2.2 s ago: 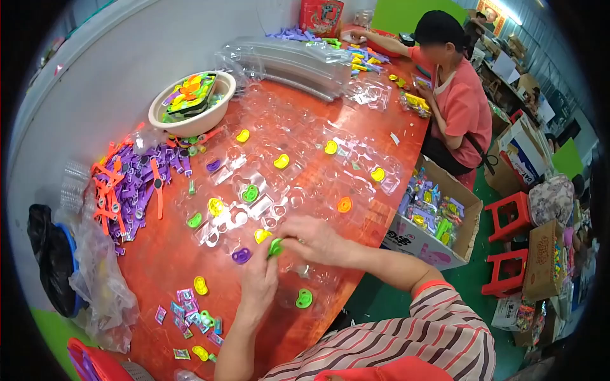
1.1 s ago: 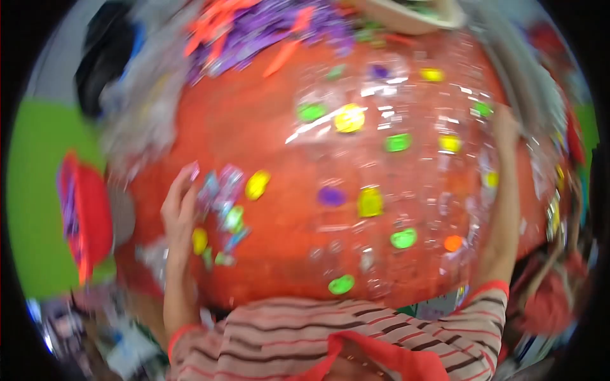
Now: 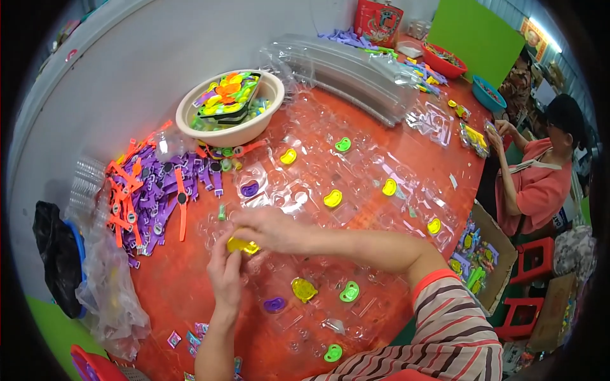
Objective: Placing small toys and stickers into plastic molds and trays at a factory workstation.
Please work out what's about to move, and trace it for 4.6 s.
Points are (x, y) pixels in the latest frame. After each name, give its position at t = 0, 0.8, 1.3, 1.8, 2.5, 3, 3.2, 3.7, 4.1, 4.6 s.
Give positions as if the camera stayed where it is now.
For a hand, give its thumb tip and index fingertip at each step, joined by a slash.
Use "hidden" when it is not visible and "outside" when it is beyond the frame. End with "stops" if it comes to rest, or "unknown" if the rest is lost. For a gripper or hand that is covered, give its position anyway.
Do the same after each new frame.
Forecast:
yellow toy pacifier: (242, 246) (302, 120) stops
yellow toy pacifier: (214, 376) (214, 376) (214, 376) (215, 378) (248, 325) (372, 245) (427, 221) (446, 211) (425, 231) (391, 263)
left hand: (238, 249)/(238, 232) (183, 314)/(177, 300) (180, 377)/(169, 367) outside (255, 334)/(244, 313) (309, 322)/(301, 294) (296, 325)/(294, 303) (297, 333)/(295, 313) (293, 351)/(289, 331) (292, 375)/(287, 355)
right hand: (238, 232)/(240, 228) (311, 107)/(310, 105) (235, 249)/(224, 246) (220, 379)/(210, 379) (257, 325)/(249, 315) (382, 234)/(379, 229) (435, 214)/(434, 211) (454, 205)/(454, 202) (435, 223)/(434, 219) (397, 256)/(398, 252)

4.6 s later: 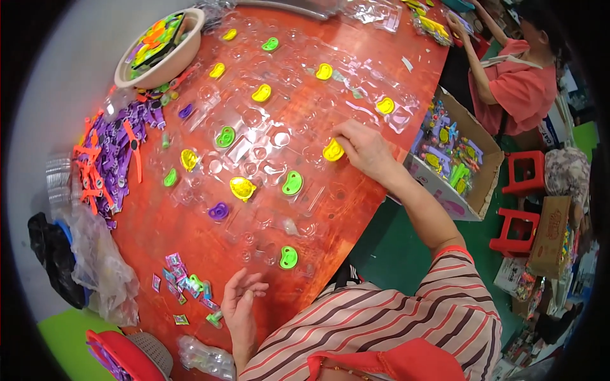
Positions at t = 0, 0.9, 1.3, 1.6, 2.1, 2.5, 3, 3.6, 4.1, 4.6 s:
yellow toy pacifier: (334, 150) (212, 295) stops
translucent plastic bag: (101, 267) (101, 267) (101, 267) (101, 267) (101, 267) (101, 267) (101, 267) (107, 275) (120, 266) (130, 270)
left hand: (248, 292)/(242, 270) (246, 333)/(236, 317) (247, 298)/(228, 283) (227, 294)/(207, 284) (236, 293)/(219, 283) (232, 294)/(216, 284) (236, 289)/(220, 280) (115, 278)/(104, 280) (110, 278)/(105, 273) (103, 274)/(99, 275)
right hand: (337, 140)/(337, 135) (235, 272)/(224, 265) (236, 246)/(227, 239) (203, 221)/(196, 213) (156, 55)/(154, 51) (161, 50)/(159, 45) (137, 163)/(132, 162) (103, 262)/(93, 264) (134, 248)/(130, 249) (125, 254)/(121, 249)

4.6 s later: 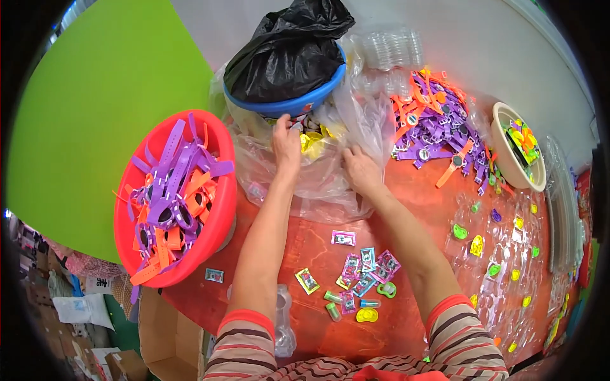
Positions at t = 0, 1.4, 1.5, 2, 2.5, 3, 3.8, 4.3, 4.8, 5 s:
translucent plastic bag: (319, 171) (327, 160) stops
bunch of yellow egg-shaped packets: (313, 141) (328, 119) (348, 126) (414, 268) (433, 340) (416, 354) (409, 348) (402, 368) outside outside
yellow egg-shaped packet: hidden hidden hidden hidden hidden hidden (489, 302) (477, 347) (449, 352) (453, 358)
left hand: (300, 129)/(291, 119) (299, 120)/(312, 119) (298, 129)/(312, 129) (353, 212)/(370, 205) (376, 275)/(393, 274) (389, 302)/(406, 302) (377, 315)/(397, 315) (371, 333)/(391, 333) (379, 351)/(397, 351) (389, 354)/(406, 355)
right hand: (343, 165)/(345, 158) (267, 131)/(272, 128) (267, 135)/(273, 130) (335, 238)/(340, 220) (392, 321)/(406, 305) (415, 328)/(421, 315) (493, 308)/(491, 302) (476, 353)/(480, 346) (455, 365)/(457, 360) (450, 373)/(455, 366)

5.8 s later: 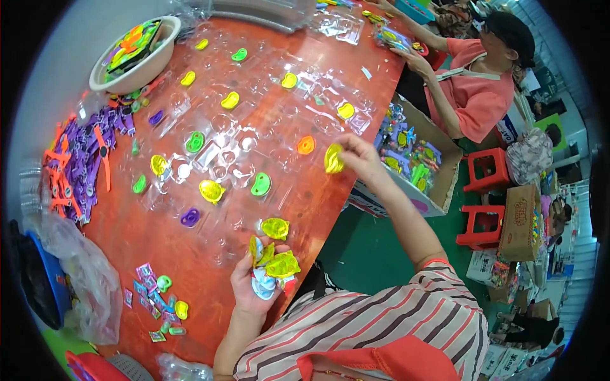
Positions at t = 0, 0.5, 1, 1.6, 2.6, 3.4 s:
bunch of yellow egg-shaped packets: (273, 268) (284, 207) (272, 192) (213, 156) (185, 176) (199, 171)
yellow egg-shaped packet: (334, 158) (323, 121) stops
yellow egg-shaped packet: hidden hidden (270, 148) (243, 84) stops
left hand: (246, 255)/(266, 238) (269, 192)/(284, 179) (257, 172)/(272, 157) (190, 149)/(201, 132) (166, 165)/(176, 145) (178, 149)/(189, 133)
right hand: (338, 155)/(331, 146) (303, 140)/(299, 131) (276, 137)/(271, 132) (231, 98)/(227, 92) (220, 53)/(222, 51) (208, 85)/(204, 84)

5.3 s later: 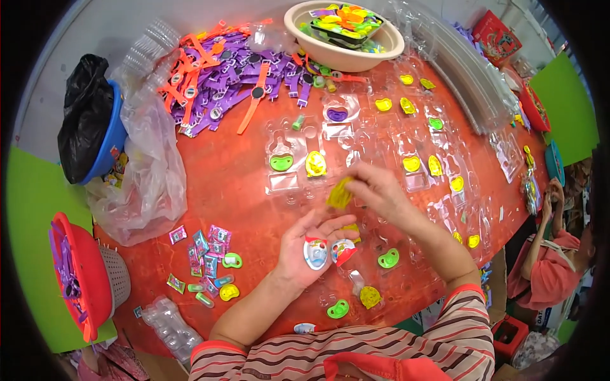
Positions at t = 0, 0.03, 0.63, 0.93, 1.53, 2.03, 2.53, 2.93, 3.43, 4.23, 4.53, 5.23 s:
bunch of yellow egg-shaped packets: (327, 252) (325, 254) (301, 265) (317, 252) (342, 258) hidden hidden hidden hidden hidden hidden hidden
yellow egg-shaped packet: (340, 193) (343, 183) (367, 117) stops
yellow egg-shaped packet: hidden hidden hidden hidden (355, 250) (396, 174) stops
yellow egg-shaped packet: hidden hidden hidden hidden hidden (336, 260) (345, 293) (379, 300) (388, 258) (402, 274) (400, 270) (411, 257)
left hand: (314, 215)/(338, 209) (314, 219)/(336, 210) (298, 255)/(308, 215) (316, 240)/(318, 200) (347, 244)/(353, 209) (343, 240)/(353, 212) (345, 260)/(365, 249) (365, 276)/(382, 265) (374, 285)/(388, 273) (293, 323)/(312, 307) (285, 325)/(302, 311) (270, 320)/(285, 305)
right hand: (349, 189)/(343, 182) (353, 177)/(348, 172) (373, 109)/(372, 101) (337, 234)/(330, 211) (364, 256)/(362, 243) (398, 194)/(392, 178) (345, 306)/(346, 279) (389, 301)/(388, 294) (395, 281)/(402, 263) (410, 275)/(416, 257) (391, 274)/(405, 255) (420, 248)/(422, 240)

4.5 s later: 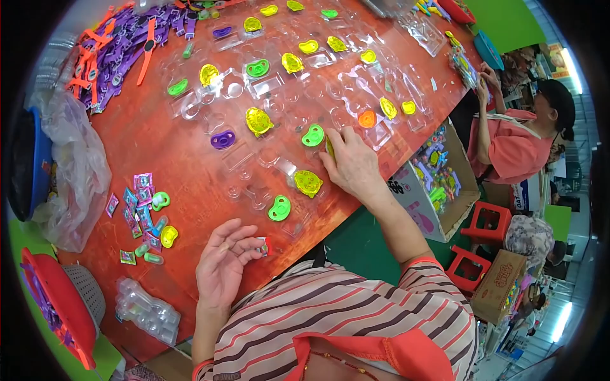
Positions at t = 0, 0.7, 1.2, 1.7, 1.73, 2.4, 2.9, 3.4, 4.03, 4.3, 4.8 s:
yellow toy pacifier: (169, 236) (169, 236) (169, 236) (169, 236) (169, 236) (172, 228) (172, 225) (245, 205) (194, 243) (179, 267) (102, 228)
light green toy pacifier: (160, 200) (160, 200) (160, 200) (160, 200) (160, 200) (165, 204) (196, 228) (273, 210) (207, 261) (194, 275) (103, 246)
yellow egg-shaped packet: (330, 147) (336, 130) (341, 118) stops
small blue tube: (159, 226) (159, 226) (159, 226) (159, 226) (159, 226) (159, 226) (159, 226) (159, 226) (159, 226) (159, 226) (180, 231)
left hand: (224, 244)/(237, 222) (210, 246)/(221, 225) (169, 254)/(156, 233) (162, 254)/(148, 240) (162, 254)/(149, 240) (174, 234)/(168, 225) (180, 226)/(175, 216) (245, 212)/(244, 199) (202, 248)/(204, 235) (187, 268)/(185, 253) (137, 258)/(109, 236)
right hand: (324, 157)/(330, 131) (348, 124)/(345, 113) (368, 119)/(359, 113) (189, 222)/(169, 215) (181, 222)/(162, 216) (172, 206)/(170, 198) (196, 236)/(190, 218) (276, 227)/(271, 214) (255, 232)/(240, 224) (183, 224)/(174, 214) (191, 234)/(185, 222)

